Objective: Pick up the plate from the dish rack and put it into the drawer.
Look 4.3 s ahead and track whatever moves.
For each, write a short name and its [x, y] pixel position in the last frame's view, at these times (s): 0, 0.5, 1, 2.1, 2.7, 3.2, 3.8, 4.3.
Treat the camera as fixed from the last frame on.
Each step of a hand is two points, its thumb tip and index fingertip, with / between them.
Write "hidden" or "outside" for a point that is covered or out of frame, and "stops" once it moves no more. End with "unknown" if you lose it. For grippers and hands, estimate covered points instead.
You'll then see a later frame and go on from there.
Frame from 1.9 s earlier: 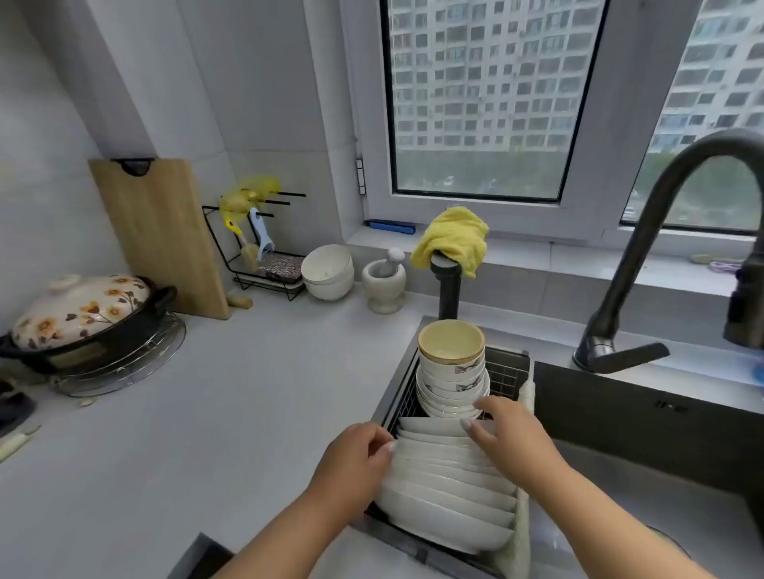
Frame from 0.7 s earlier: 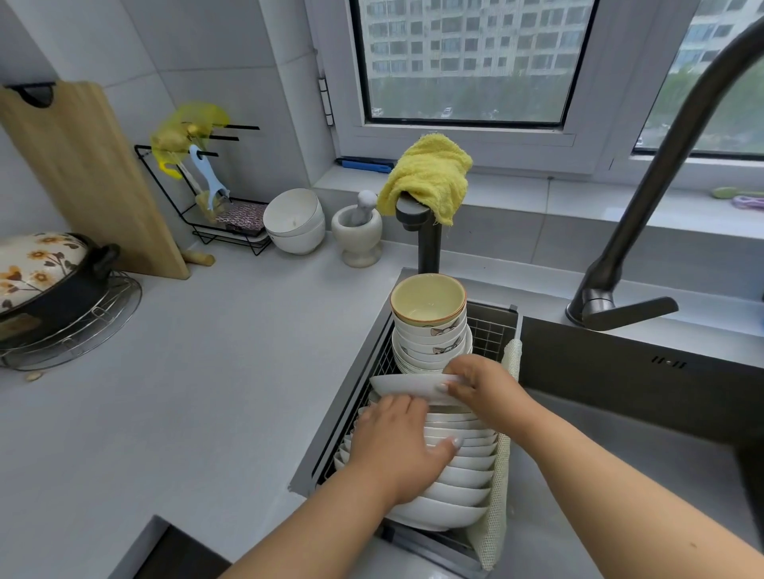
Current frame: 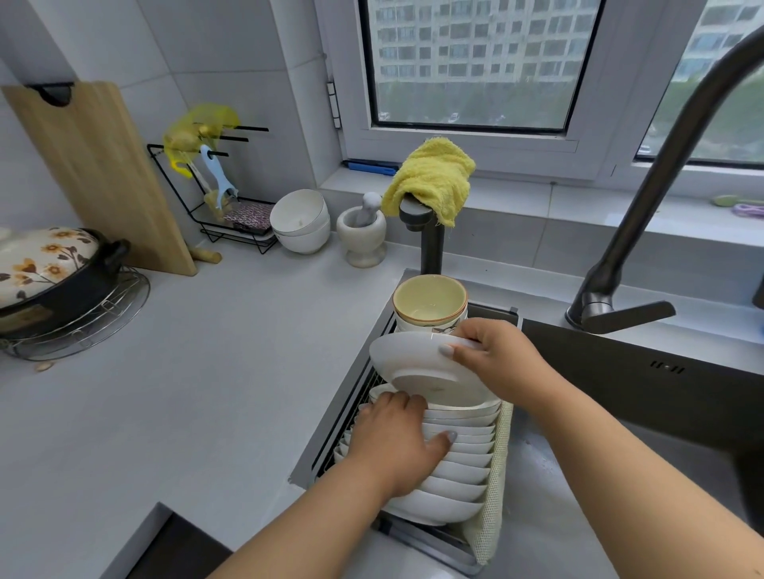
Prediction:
white plate: [432, 368] [406, 357] [194, 498] hidden hidden hidden hidden hidden
left hand: [454, 432]/[425, 411] [378, 412]/[377, 390] [134, 521]/[183, 483] unknown
right hand: [438, 344]/[449, 354] [417, 331]/[433, 344] [205, 530]/[218, 513] unknown

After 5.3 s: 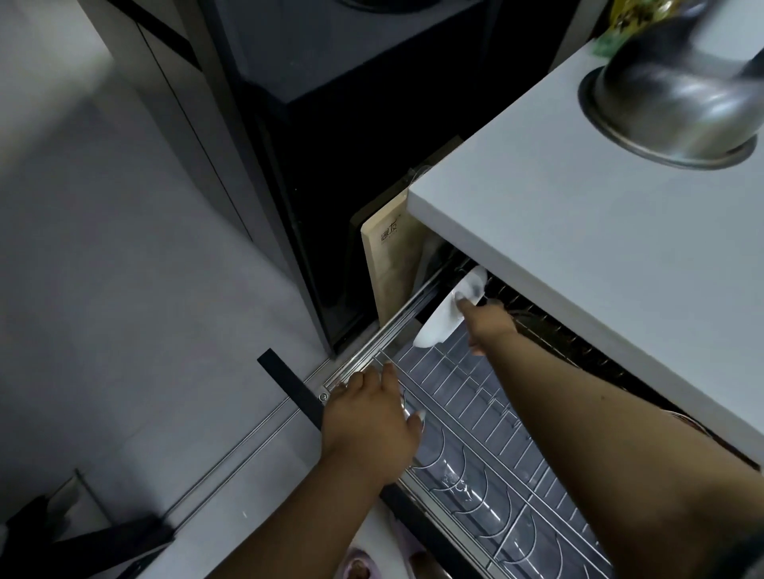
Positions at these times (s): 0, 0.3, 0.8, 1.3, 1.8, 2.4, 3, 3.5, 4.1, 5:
left hand: [420, 402]/[390, 350] [429, 399]/[413, 362] [696, 549]/[661, 474] outside unknown
right hand: [457, 290]/[469, 315] [486, 351]/[488, 368] outside unknown

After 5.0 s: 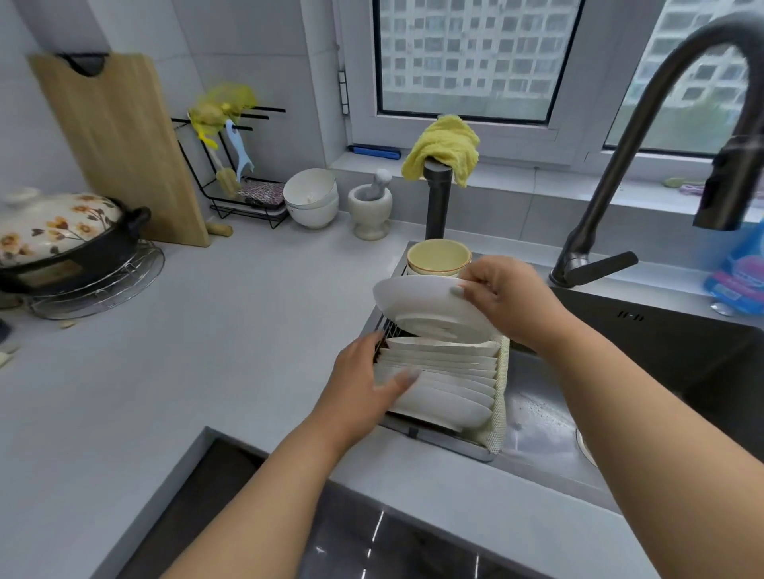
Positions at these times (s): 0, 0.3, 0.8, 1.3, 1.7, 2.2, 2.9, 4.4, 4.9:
white plate: [434, 308] [408, 346] [261, 535] outside hidden hidden hidden hidden hidden
left hand: [416, 365]/[390, 323] [315, 344]/[348, 366] outside unknown
right hand: [450, 280]/[454, 287] [440, 338]/[455, 342] [291, 573]/[295, 559] unknown

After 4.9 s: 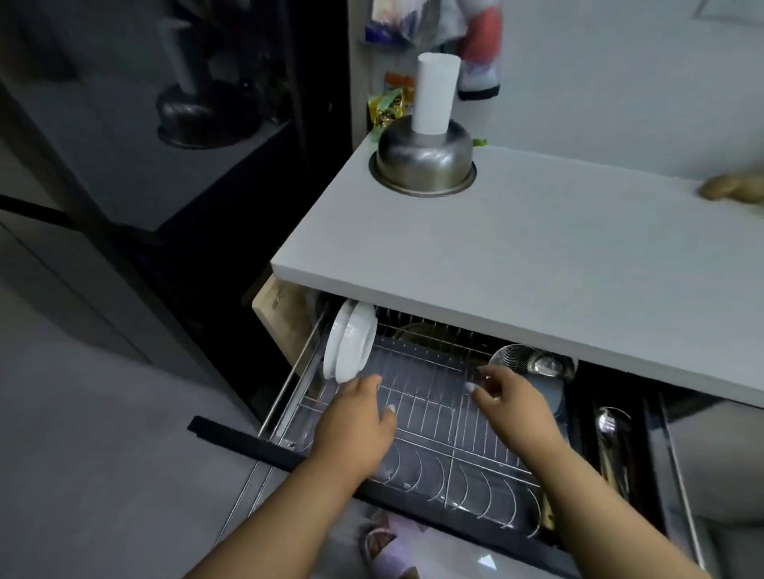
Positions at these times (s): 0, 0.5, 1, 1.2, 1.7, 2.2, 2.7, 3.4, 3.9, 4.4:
left hand: [390, 399]/[378, 366] [575, 451]/[564, 402] outside outside outside outside outside outside outside outside
right hand: [466, 383]/[476, 368] [709, 462]/[708, 439] outside outside unknown

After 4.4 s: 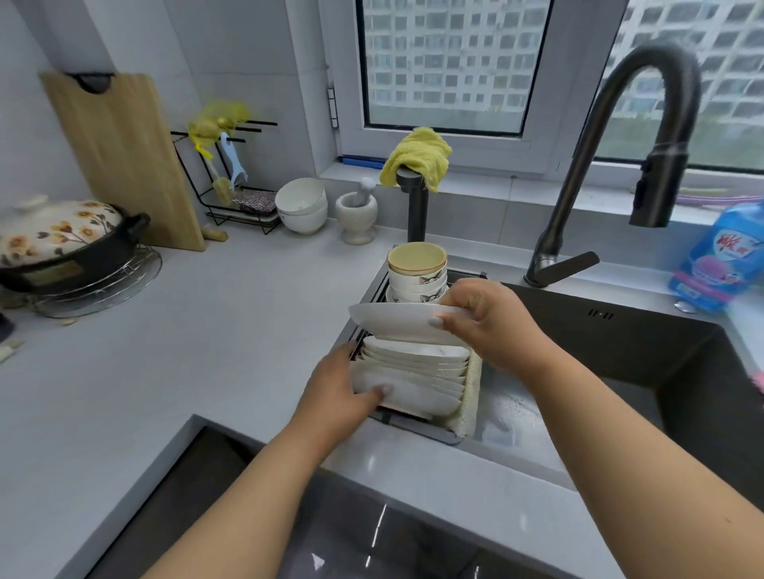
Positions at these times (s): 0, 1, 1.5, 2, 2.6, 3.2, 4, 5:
white plate: [409, 322] outside hidden hidden hidden hidden hidden hidden
left hand: [390, 382]/[367, 340] outside unknown
right hand: [427, 317]/[438, 320] outside unknown

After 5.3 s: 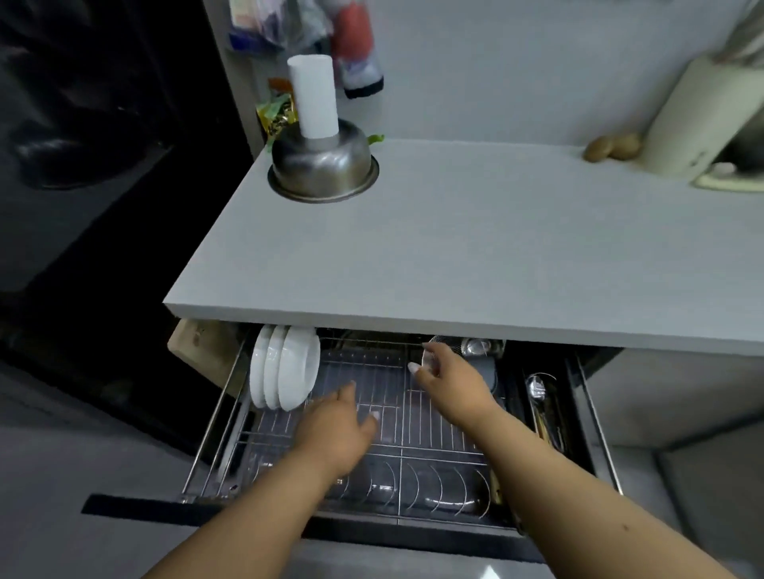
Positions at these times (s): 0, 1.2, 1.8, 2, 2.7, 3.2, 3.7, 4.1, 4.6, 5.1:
left hand: [376, 407]/[351, 374] outside outside outside outside outside outside outside outside outside
right hand: [411, 362]/[423, 344] outside outside outside outside outside outside outside outside outside

